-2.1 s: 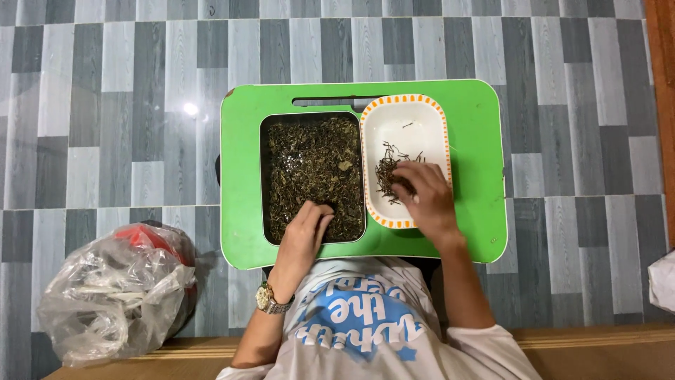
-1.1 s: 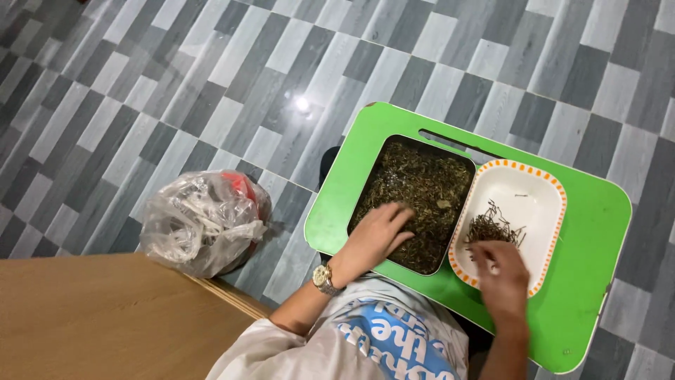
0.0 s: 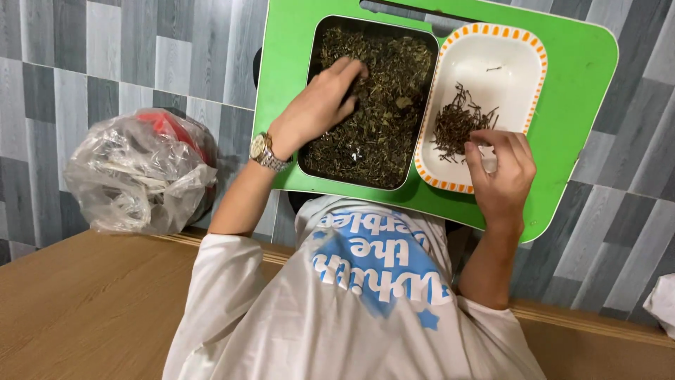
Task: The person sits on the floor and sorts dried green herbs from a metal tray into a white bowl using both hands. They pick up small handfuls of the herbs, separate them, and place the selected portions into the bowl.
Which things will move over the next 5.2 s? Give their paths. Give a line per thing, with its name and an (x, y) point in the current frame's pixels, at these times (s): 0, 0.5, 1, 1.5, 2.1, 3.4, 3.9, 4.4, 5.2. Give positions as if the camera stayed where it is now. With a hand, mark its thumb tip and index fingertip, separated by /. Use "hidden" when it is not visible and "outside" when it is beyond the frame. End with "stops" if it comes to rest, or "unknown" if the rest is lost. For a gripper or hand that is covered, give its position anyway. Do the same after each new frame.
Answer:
left hand: (349, 98)/(362, 72) (352, 71)/(372, 54) (370, 93)/(367, 83) (365, 91)/(377, 85) (370, 96)/(372, 91) (370, 48)/(379, 39) (372, 62)/(375, 60) (387, 123)/(380, 122) (384, 139)/(375, 138)
right hand: (468, 144)/(475, 136) (471, 148)/(476, 140) (469, 147)/(473, 140) (462, 145)/(466, 141) (457, 144)/(460, 136) (467, 127)/(463, 122) (462, 127)/(465, 123) (443, 134)/(445, 130) (457, 135)/(457, 135)

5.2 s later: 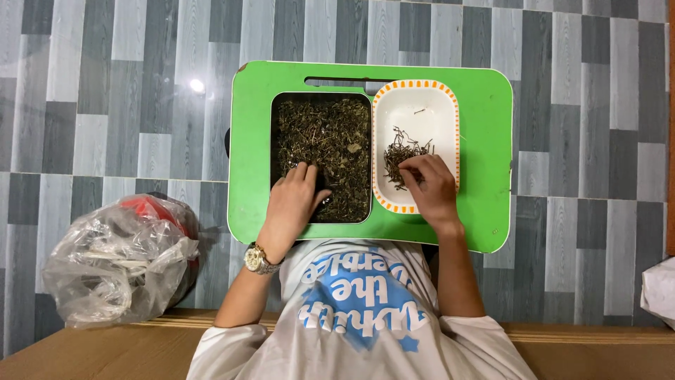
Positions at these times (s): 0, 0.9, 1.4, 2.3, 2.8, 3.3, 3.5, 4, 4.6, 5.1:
left hand: (335, 187)/(328, 187) (312, 142)/(303, 131) (312, 136)/(310, 136) (310, 133)/(310, 127) (310, 137)/(310, 134) (384, 175)/(387, 175) (378, 173)/(382, 174) (286, 142)/(288, 138) (303, 152)/(309, 147) (385, 176)/(387, 176)

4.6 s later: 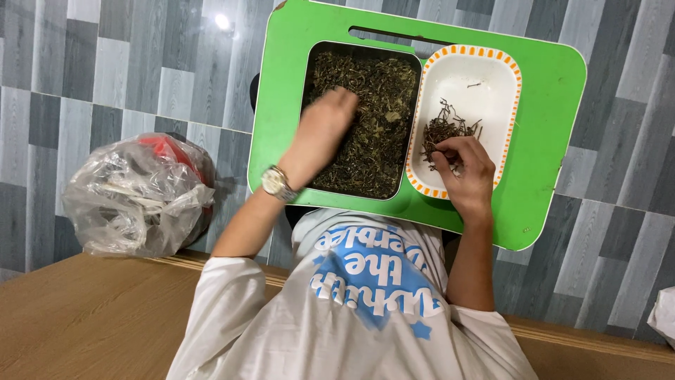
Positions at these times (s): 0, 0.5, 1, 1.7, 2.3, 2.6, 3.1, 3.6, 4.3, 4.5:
left hand: (342, 111)/(350, 105) (430, 151)/(433, 151) (390, 130)/(390, 125) (344, 98)/(353, 92) (431, 157)/(432, 150) (411, 143)/(414, 142) (334, 82)/(336, 80) (335, 88)/(342, 86) (433, 156)/(430, 155) (422, 147)/(418, 147)

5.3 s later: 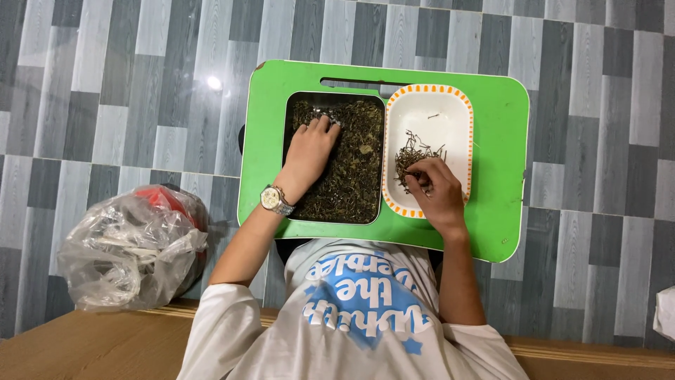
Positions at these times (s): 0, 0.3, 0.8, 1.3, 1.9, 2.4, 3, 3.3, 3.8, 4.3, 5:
pinch of dried herb stems: hidden hidden (337, 133) (335, 127) hidden hidden hidden hidden (405, 169) stops
left hand: (326, 140)/(333, 130) (331, 137)/(331, 133) (331, 133)/(334, 128) (328, 129)/(332, 126) (344, 145)/(346, 136) (333, 137)/(343, 134) (341, 141)/(342, 136) (337, 151)/(351, 142) (381, 172)/(399, 166) (394, 185)/(400, 171) (398, 185)/(399, 169)

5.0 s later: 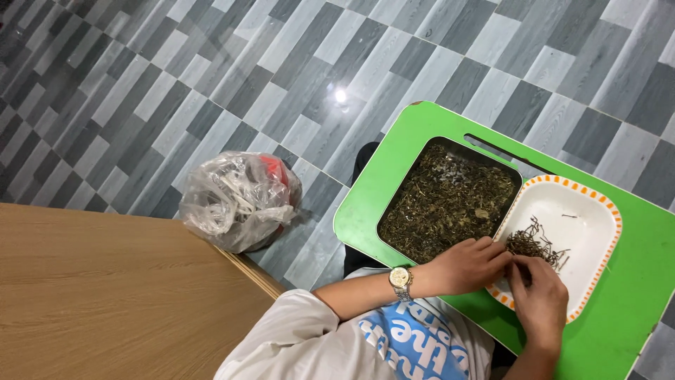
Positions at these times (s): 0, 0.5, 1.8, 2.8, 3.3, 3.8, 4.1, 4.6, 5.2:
left hand: (494, 270)/(504, 256) (499, 273)/(508, 257) (501, 275)/(510, 256) (505, 274)/(510, 257) (497, 275)/(508, 257) (488, 276)/(500, 252) (429, 205)/(426, 202) (415, 194)/(418, 195) (416, 197)/(417, 190)
right hand: (510, 270)/(516, 259) (513, 270)/(518, 259) (514, 270)/(516, 258) (511, 267)/(510, 262) (510, 270)/(512, 262) (514, 274)/(522, 271) (513, 274)/(519, 275) stops

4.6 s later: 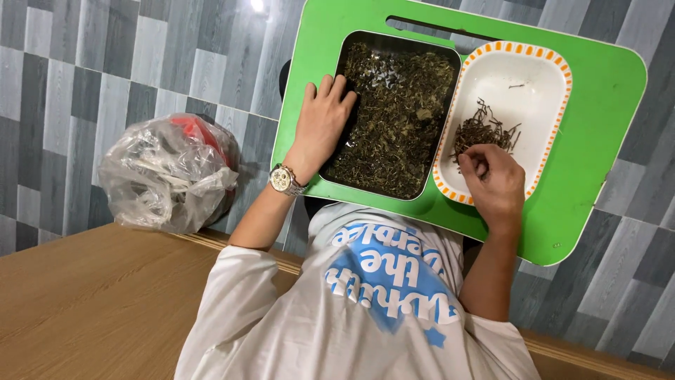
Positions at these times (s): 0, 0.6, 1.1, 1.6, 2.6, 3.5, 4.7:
left hand: (344, 102)/(347, 103) (346, 105)/(345, 96) (352, 110)/(346, 110) (352, 105)/(349, 109) (461, 125)/(461, 125) (368, 102)/(376, 70) (372, 98)/(375, 80)
right hand: (465, 157)/(467, 159) (461, 161)/(467, 157) (464, 159)/(468, 160) (465, 158)/(468, 160) (466, 131)/(470, 128) (479, 119)/(478, 122) (481, 115)/(482, 118)

